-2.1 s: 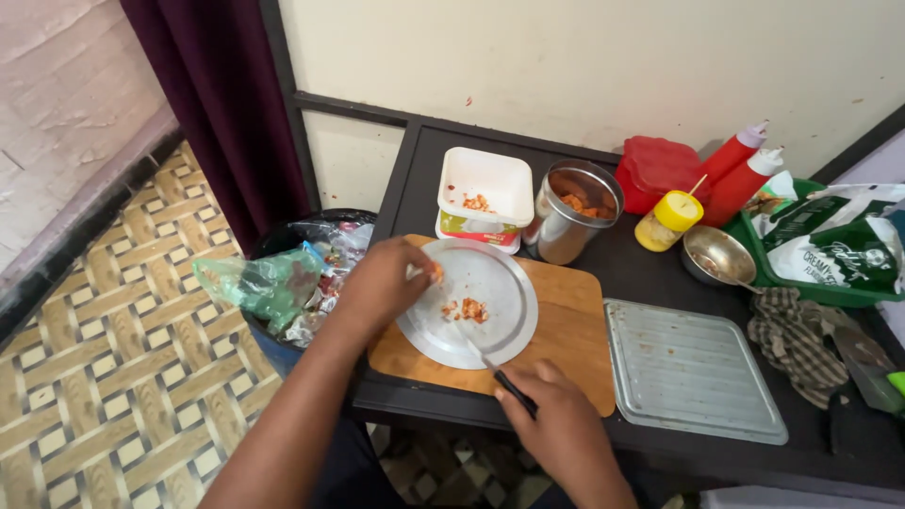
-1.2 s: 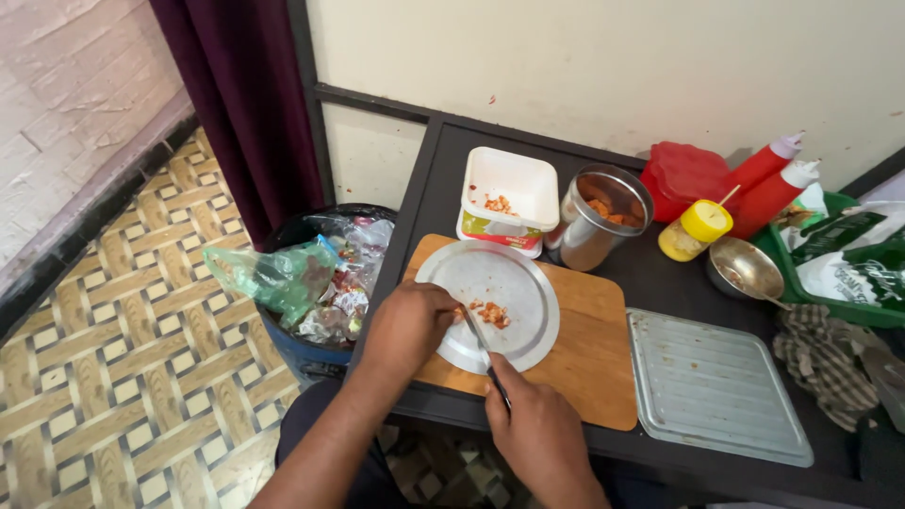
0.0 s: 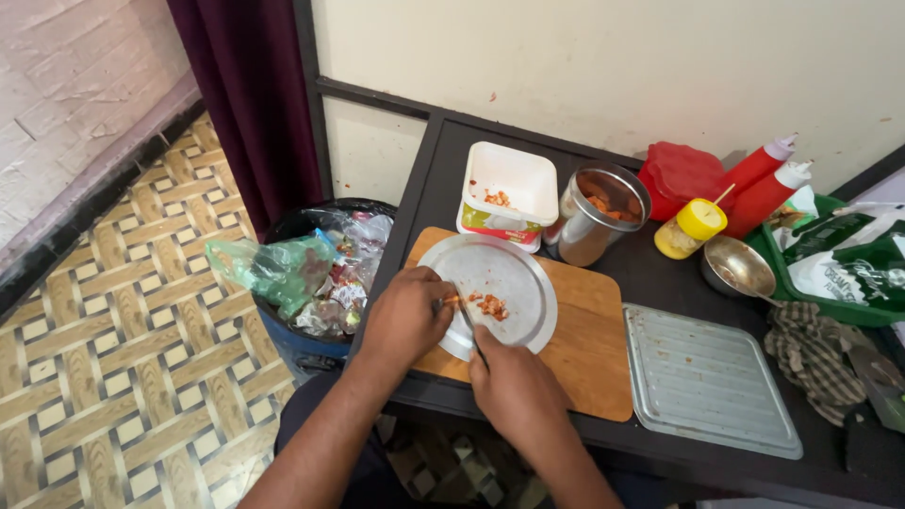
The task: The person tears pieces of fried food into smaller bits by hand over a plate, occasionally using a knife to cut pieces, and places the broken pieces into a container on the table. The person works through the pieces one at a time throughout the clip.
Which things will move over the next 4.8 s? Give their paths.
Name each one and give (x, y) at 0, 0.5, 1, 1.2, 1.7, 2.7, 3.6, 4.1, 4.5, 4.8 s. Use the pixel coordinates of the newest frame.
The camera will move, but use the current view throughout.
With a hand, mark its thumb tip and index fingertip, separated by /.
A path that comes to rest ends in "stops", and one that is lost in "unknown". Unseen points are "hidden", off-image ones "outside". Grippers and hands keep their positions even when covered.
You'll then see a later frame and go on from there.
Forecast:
black-handled knife: (474, 336) (501, 353) (479, 350) (468, 336) (500, 345) (467, 329) (492, 349) (489, 350) (486, 357) (515, 353)
right hand: (474, 357)/(480, 327) (507, 390)/(508, 353) (481, 375)/(485, 338) (469, 355)/(474, 325) (501, 381)/(506, 345) (468, 353)/(475, 324) (492, 373)/(500, 344) (493, 376)/(496, 342) (492, 392)/(496, 360) (517, 389)/(518, 352)

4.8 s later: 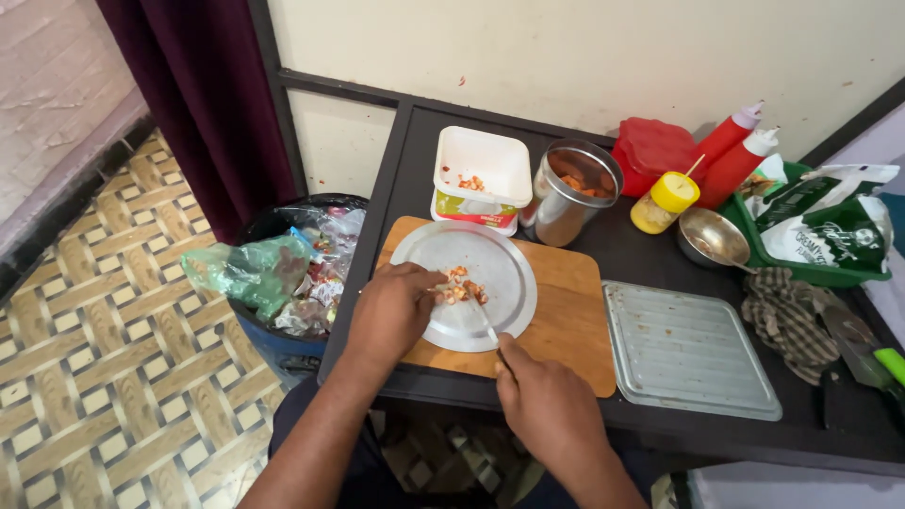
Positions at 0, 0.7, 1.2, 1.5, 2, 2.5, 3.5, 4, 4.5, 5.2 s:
black-handled knife: (495, 341) (467, 342) (465, 349) (510, 335) (521, 348) (516, 335) (478, 346) (459, 327) (497, 348) (466, 333)
left hand: (434, 298)/(440, 284) (434, 293)/(433, 291) (435, 289)/(432, 290) (447, 286)/(454, 280) (468, 276)/(467, 270) (424, 275)/(424, 260) (440, 301)/(435, 295) (435, 303)/(436, 300) (436, 299)/(435, 286) (442, 297)/(441, 300)
right hand: (498, 376)/(498, 339) (468, 366)/(473, 334) (478, 384)/(482, 350) (511, 362)/(512, 327) (523, 372)/(525, 340) (511, 356)/(518, 329) (479, 367)/(480, 335) (465, 347)/(466, 321) (511, 379)/(504, 345) (472, 357)/(476, 333)

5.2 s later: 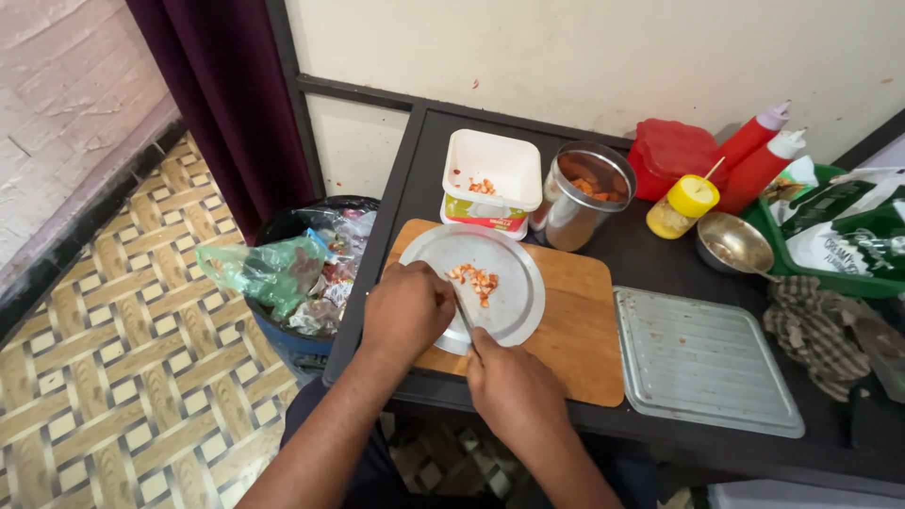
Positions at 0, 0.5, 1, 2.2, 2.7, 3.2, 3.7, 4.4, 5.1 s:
black-handled knife: (471, 336) (507, 344) (469, 349) (474, 344) (482, 355) (473, 343) (485, 357) (451, 323) (466, 333)
left hand: (447, 300)/(446, 303) (453, 296)/(454, 292) (434, 305)/(437, 303) (444, 307)/(445, 301) (445, 305)/(437, 300) (441, 303)/(437, 299) (437, 302)/(433, 298) (431, 299)/(431, 298) (429, 295)/(431, 294)
right hand: (476, 360)/(481, 337) (510, 378)/(512, 351) (472, 373)/(477, 345) (480, 374)/(482, 341) (497, 396)/(501, 364) (477, 371)/(480, 340) (495, 393)/(494, 357) (454, 343)/(460, 323) (474, 366)/(476, 336)

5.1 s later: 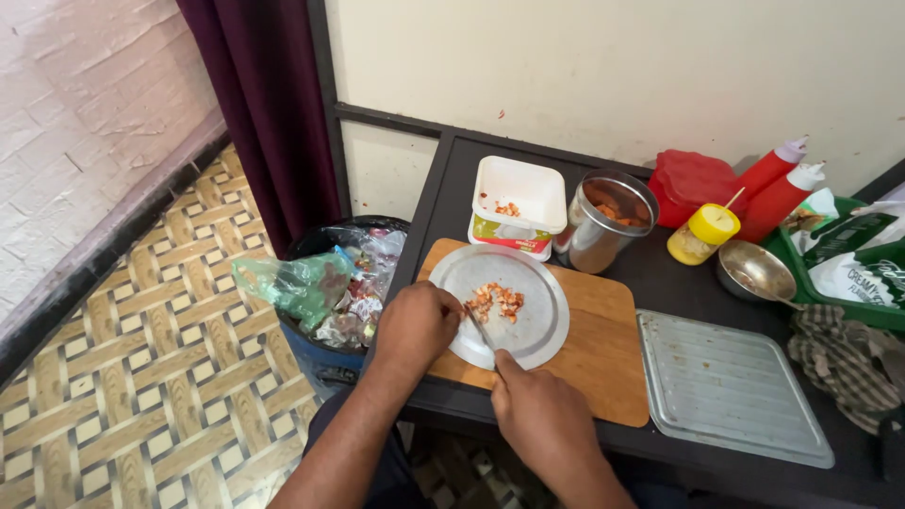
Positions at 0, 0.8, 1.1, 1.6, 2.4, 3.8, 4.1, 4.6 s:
black-handled knife: (492, 351) (544, 354) (539, 351) (533, 314) hidden hidden (553, 330) (553, 330)
pile of chopped fried food bits: (496, 301) (496, 301) (499, 310) (480, 306) (482, 310) (503, 206) stops
left hand: (456, 311)/(458, 311) (470, 308)/(481, 300) (468, 295)/(475, 281) (452, 289)/(458, 272) (453, 282)/(456, 272) stops
right hand: (499, 383)/(501, 353) (541, 372)/(541, 343) (542, 367)/(545, 342) (522, 311)/(525, 291) (492, 329)/(474, 308) (520, 327)/(499, 307) (519, 353)/(503, 335) (510, 307)/(499, 298)

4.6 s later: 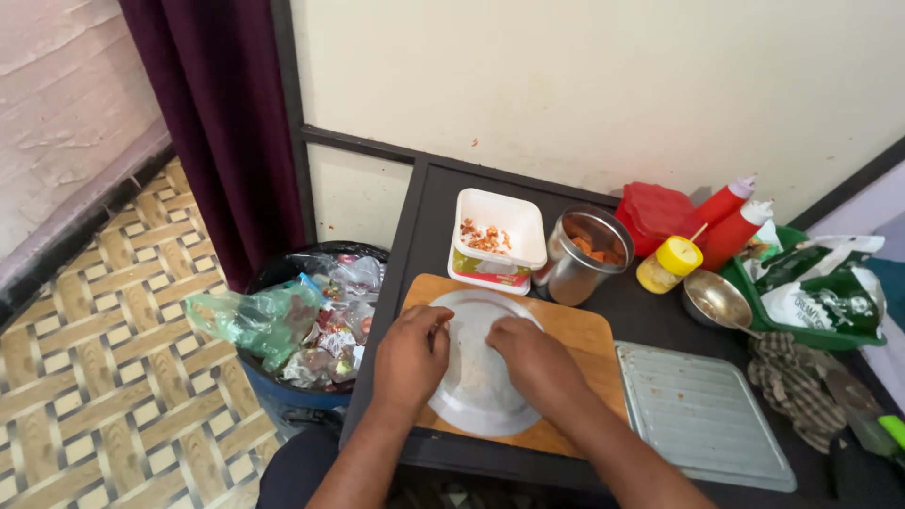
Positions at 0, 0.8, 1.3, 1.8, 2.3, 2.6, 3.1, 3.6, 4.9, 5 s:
steel canister of fried food: (583, 256) (583, 256) (570, 261) (605, 280) (591, 276) (583, 267) (588, 266) (590, 266) (585, 256) (586, 254)
left hand: (443, 325)/(448, 316) (449, 351)/(459, 324) (450, 337)/(453, 316) (581, 317)/(598, 281) (578, 315)/(582, 301) (574, 309)/(578, 297) (571, 306)/(576, 298) (570, 306)/(575, 299) (572, 302)/(575, 282) (570, 301)/(578, 274)
right hand: (502, 349)/(489, 339) (517, 291)/(507, 284) (602, 233)/(599, 219) (622, 336)/(606, 306) (615, 270)/(623, 250) (578, 262)/(592, 248) (569, 264)/(584, 259) (563, 259)/(574, 254) (578, 257)/(590, 247) (597, 252)/(603, 250)

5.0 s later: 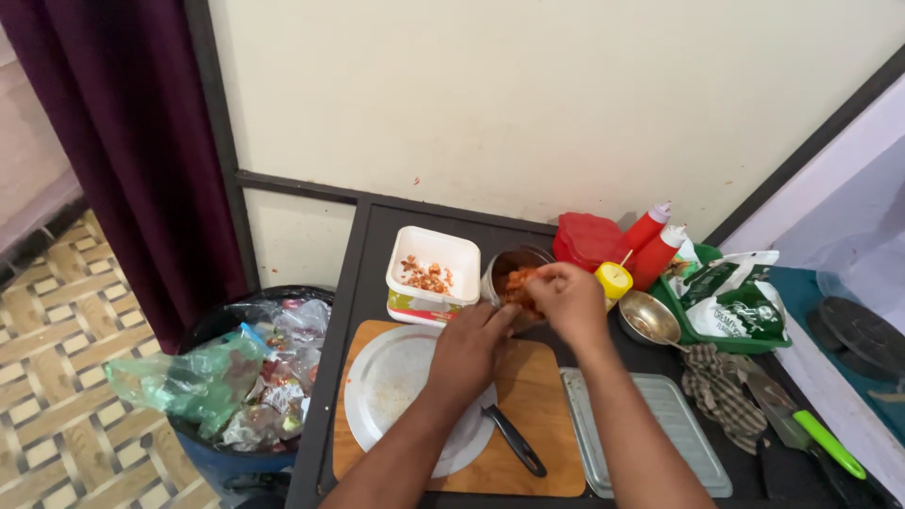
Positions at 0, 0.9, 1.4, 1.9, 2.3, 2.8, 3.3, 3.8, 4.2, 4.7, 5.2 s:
steel canister of fried food: (518, 288) (526, 306) stops
large orange fried food chunk: (523, 286) (422, 375) (410, 379) (412, 392) (413, 389) (411, 396) (422, 406) (419, 399) (424, 397) stops
left hand: (507, 336)/(512, 308) (420, 388)/(417, 362) (398, 399)/(399, 369) (407, 403)/(410, 376) (398, 399)/(404, 380) (406, 401)/(406, 380) (412, 416)/(418, 397) (404, 403)/(412, 386) (424, 420)/(421, 385) (418, 411)/(418, 396) (422, 415)/(416, 406)
right hand: (531, 284)/(536, 281) (432, 401)/(434, 366) (438, 371)/(424, 366) (425, 416)/(423, 374) (426, 401)/(424, 371) (418, 411)/(419, 390) (427, 416)/(429, 396) (431, 408)/(430, 392) (439, 398)/(436, 382) (430, 407)/(428, 385) (423, 411)/(424, 397)

